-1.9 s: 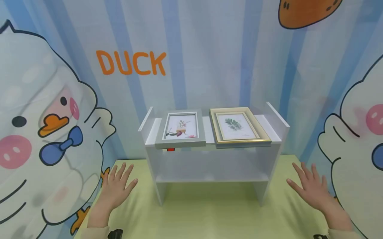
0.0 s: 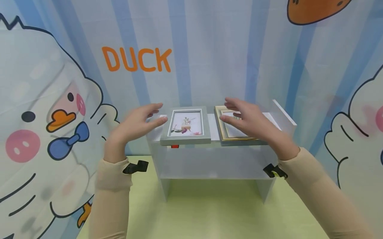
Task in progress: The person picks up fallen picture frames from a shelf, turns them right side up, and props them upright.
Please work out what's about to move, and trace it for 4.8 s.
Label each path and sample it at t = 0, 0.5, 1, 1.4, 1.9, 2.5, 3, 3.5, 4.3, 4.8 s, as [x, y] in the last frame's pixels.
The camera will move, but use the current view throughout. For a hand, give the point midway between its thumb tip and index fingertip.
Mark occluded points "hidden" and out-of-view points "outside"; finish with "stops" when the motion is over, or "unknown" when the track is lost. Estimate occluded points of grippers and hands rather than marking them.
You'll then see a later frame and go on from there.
grey picture frame with flower print: [186, 124] [186, 124] [187, 125] [187, 124] [187, 123] [187, 120] [187, 114] [186, 109] [184, 101] [184, 101]
left hand: [167, 113] [178, 116] [175, 120] [172, 118] [170, 118] [168, 116] [168, 112] [166, 107] stops
right hand: [220, 110] [206, 114] [204, 123] [202, 120] [204, 117] [206, 114] [206, 111] [205, 107] [204, 101] [204, 100]

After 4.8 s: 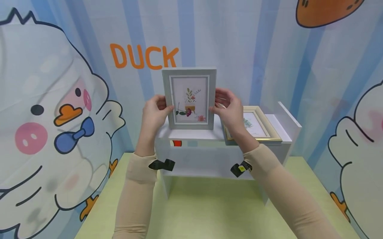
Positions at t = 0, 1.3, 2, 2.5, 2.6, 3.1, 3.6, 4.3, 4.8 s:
grey picture frame with flower print: [190, 100] [191, 100] [195, 99] [197, 99] [197, 99] [197, 101] [198, 101] stops
left hand: [172, 104] [176, 109] [187, 112] [192, 112] [193, 112] [194, 114] [195, 115] [199, 116] [192, 119]
right hand: [210, 100] [218, 87] [212, 80] [205, 77] [203, 77] [197, 80] stops

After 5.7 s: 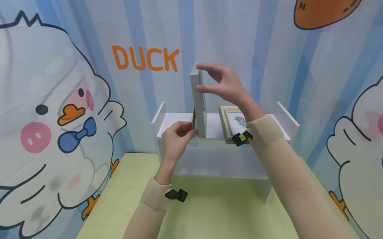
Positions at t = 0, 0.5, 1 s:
left hand: [193, 126] [188, 126] [181, 125]

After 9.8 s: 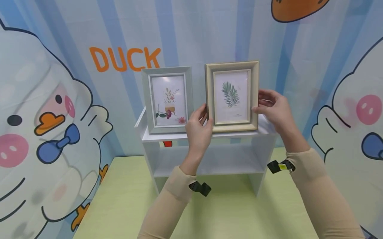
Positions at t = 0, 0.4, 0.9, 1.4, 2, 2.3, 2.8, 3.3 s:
left hand: [207, 112] [207, 109] [208, 111] [208, 112] [212, 114] [216, 114] [223, 115] [228, 116]
right hand: [250, 101] [251, 101] [251, 103] [252, 102] [260, 87] [258, 80] [252, 74] [244, 71]

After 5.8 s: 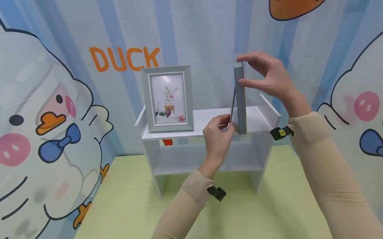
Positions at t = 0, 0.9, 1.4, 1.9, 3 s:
left hand: [227, 119] [213, 119] [213, 119] [221, 101] [233, 97]
right hand: [235, 75] [225, 79] [226, 79] [235, 76] [230, 91]

